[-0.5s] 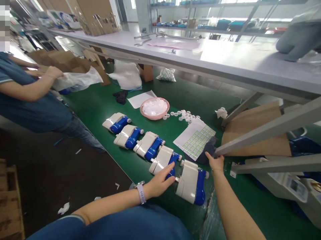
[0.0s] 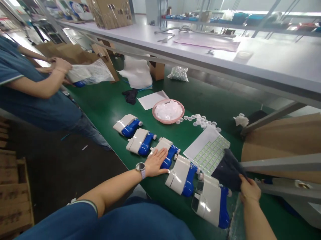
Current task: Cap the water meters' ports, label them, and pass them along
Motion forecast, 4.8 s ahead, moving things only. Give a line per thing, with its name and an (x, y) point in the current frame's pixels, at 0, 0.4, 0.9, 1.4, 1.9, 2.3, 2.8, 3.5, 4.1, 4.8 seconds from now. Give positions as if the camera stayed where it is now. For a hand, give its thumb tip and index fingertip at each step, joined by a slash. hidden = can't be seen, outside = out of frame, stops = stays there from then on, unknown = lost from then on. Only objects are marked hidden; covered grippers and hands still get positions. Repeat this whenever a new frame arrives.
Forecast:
dark gray wiping cloth: (230, 171) (187, 158) (139, 144) (130, 118) (141, 159) (153, 170) (181, 213) (226, 182) (230, 162) (221, 164)
sheet of green labels: (207, 151) (207, 151) (207, 151) (207, 151) (207, 151) (207, 151) (207, 151) (213, 154) (206, 135) (145, 129)
left hand: (169, 170)/(170, 152) (134, 147)/(135, 135) (123, 125)/(119, 119) (111, 125)/(117, 125) (131, 157)/(135, 138) (145, 152)/(153, 141) (177, 138)/(178, 129) (211, 139)/(208, 138) (210, 122)/(212, 124) (140, 110)/(148, 114)

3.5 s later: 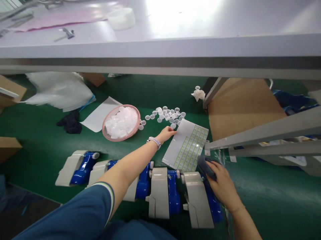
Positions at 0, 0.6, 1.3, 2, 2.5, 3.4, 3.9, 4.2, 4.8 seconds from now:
dark gray wiping cloth: (207, 167) (202, 147) (197, 153) stops
sheet of green labels: (186, 146) (166, 138) (76, 184) (44, 178) (58, 161) (67, 159) (65, 159) (64, 159) (49, 161)
small green label sticker: hidden hidden hidden hidden (58, 163) (70, 159) (70, 160) (69, 160) hidden
left hand: (177, 133)/(175, 132) (161, 126)/(166, 124) (47, 168)/(68, 163) (34, 159)/(47, 160) (33, 153)/(48, 151) (45, 151)/(56, 150) (44, 150)/(56, 149) (43, 149)/(55, 148) (35, 154)/(47, 153)
right hand: (209, 174)/(205, 163) (199, 158)/(198, 145) (69, 170)/(62, 165) (25, 167)/(21, 167) (55, 161)/(66, 159) (68, 158)/(76, 159) (70, 158)/(74, 160) (69, 159)/(71, 160) (33, 163)/(35, 154)

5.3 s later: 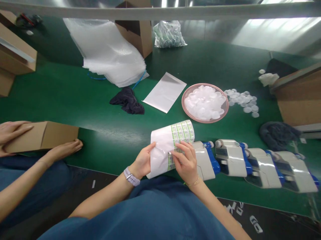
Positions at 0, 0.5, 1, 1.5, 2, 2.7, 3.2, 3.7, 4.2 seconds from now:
sheet of green labels: (171, 148) (164, 146) (164, 145) (164, 144) (163, 144) (164, 144) (164, 144) (169, 145) (199, 158)
small green label sticker: (171, 153) (212, 154) (205, 153) (205, 153) (205, 153) (205, 153) (206, 153) (206, 154) hidden
left hand: (158, 143)/(170, 144) (152, 137)/(160, 137) (152, 137)/(160, 137) (152, 135)/(159, 134) (152, 135)/(159, 134) (152, 135)/(159, 133) (152, 135)/(159, 134) (157, 137)/(164, 137) (186, 147)/(197, 149)
right hand: (175, 155)/(170, 154) (214, 154)/(212, 152) (207, 150)/(213, 151) (207, 151)/(212, 153) (207, 152)/(212, 154) (207, 152)/(211, 154) (208, 152)/(210, 155) (217, 150)/(221, 154) (206, 171)/(212, 158)

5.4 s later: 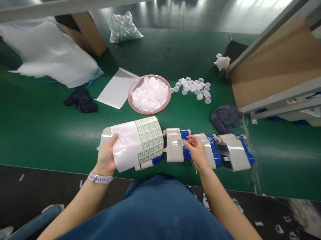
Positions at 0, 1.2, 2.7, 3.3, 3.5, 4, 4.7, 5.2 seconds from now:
sheet of green labels: hidden (135, 135) (180, 160) (184, 167) (186, 167) (170, 146) (167, 139) (170, 140)
small green label sticker: (183, 143) (177, 135) hidden hidden hidden hidden hidden hidden
small green label sticker: hidden hidden hidden (192, 168) (192, 169) (221, 148) (208, 146) (208, 146)
right hand: (184, 142)/(187, 137) (178, 137)/(181, 137) (189, 172)/(186, 158) (197, 166)/(196, 169) (198, 167)/(197, 171) (223, 147)/(222, 144) (210, 143)/(215, 143) (211, 144)/(213, 143)

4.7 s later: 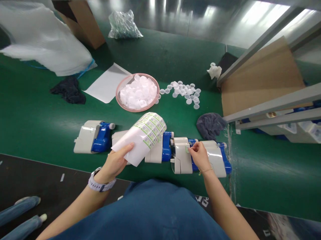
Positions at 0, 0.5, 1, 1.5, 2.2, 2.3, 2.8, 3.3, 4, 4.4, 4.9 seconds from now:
dark gray wiping cloth: (211, 125) (211, 125) (211, 125) (211, 125) (211, 125) (211, 125) (223, 119) (220, 181) (214, 189) (231, 129) (215, 126)
sheet of green labels: (140, 137) (143, 138) (160, 154) (168, 153) (181, 150) (186, 138) (167, 120) (164, 120) (160, 123) (174, 140) (198, 156)
left hand: (135, 142)/(134, 133) (138, 142)/(138, 134) (159, 156)/(162, 145) (177, 167)/(177, 153) (197, 159)/(191, 147) (203, 149)/(194, 136) (187, 126)/(181, 114) (177, 125)/(172, 114) (162, 126)/(163, 116) (177, 148)/(177, 137) (212, 168)/(207, 157)
right hand: (189, 147)/(193, 147) (190, 148)/(191, 147) (177, 163)/(175, 154) (190, 172)/(190, 166) (213, 161)/(213, 155) (222, 142)/(226, 133) (230, 131)/(229, 124) (230, 202)/(217, 186) (222, 206)/(217, 193) (232, 152)/(238, 137) (226, 179)/(221, 177)

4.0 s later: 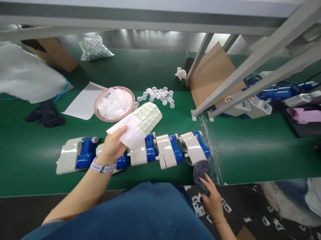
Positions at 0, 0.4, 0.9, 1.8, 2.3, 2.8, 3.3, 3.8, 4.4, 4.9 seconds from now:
dark gray wiping cloth: (202, 175) (201, 118) (191, 119) stops
sheet of green labels: (136, 125) (150, 136) (170, 144) (147, 131) (148, 130) (149, 128) (155, 119) (153, 115) (150, 105) (150, 105)
small green label sticker: hidden hidden (186, 154) (197, 141) (196, 141) (195, 140) (196, 141) (195, 140) hidden hidden
left hand: (129, 125)/(131, 117) (143, 140)/(146, 132) (174, 149)/(174, 143) (148, 127)/(149, 124) (147, 124)/(149, 121) (148, 122)/(149, 119) (155, 114)/(157, 110) (155, 112)/(154, 107) (158, 163)/(160, 165) (169, 155)/(168, 155)
right hand: (205, 186)/(199, 175) (197, 135)/(197, 121) (189, 156)/(184, 155) (197, 139)/(201, 136) (197, 140)/(200, 137) (198, 140)/(198, 137) (197, 139)/(199, 138) (196, 139)/(201, 136) (186, 154)/(198, 140) (194, 147)/(200, 137)

